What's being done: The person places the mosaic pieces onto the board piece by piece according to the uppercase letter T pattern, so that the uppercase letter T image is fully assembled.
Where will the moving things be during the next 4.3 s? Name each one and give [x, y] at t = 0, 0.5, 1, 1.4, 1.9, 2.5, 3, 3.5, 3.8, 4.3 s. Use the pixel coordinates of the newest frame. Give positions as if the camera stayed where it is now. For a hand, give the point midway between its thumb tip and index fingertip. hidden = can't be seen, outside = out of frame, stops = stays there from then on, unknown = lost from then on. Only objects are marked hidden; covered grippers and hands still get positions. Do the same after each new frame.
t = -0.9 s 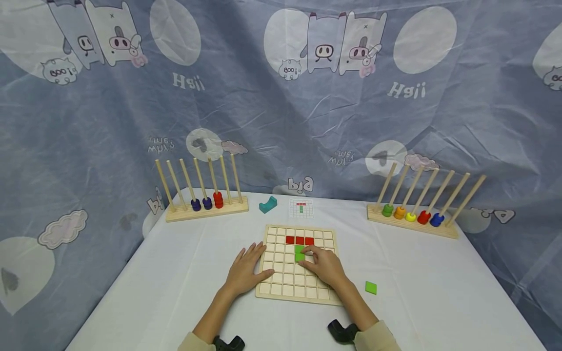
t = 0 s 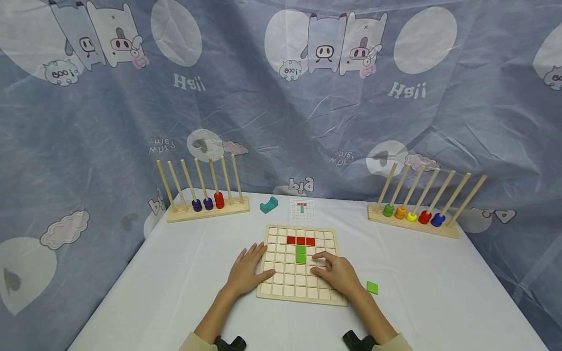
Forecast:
green square tile: [372, 288] [372, 287] [372, 287] [373, 287] [373, 287] [373, 286] [372, 286] [351, 277] [324, 270] [302, 266]
right hand: [318, 265] [355, 279] [376, 287] [377, 287] [377, 288] [377, 287] [377, 287] [355, 279] [328, 272] [307, 268]

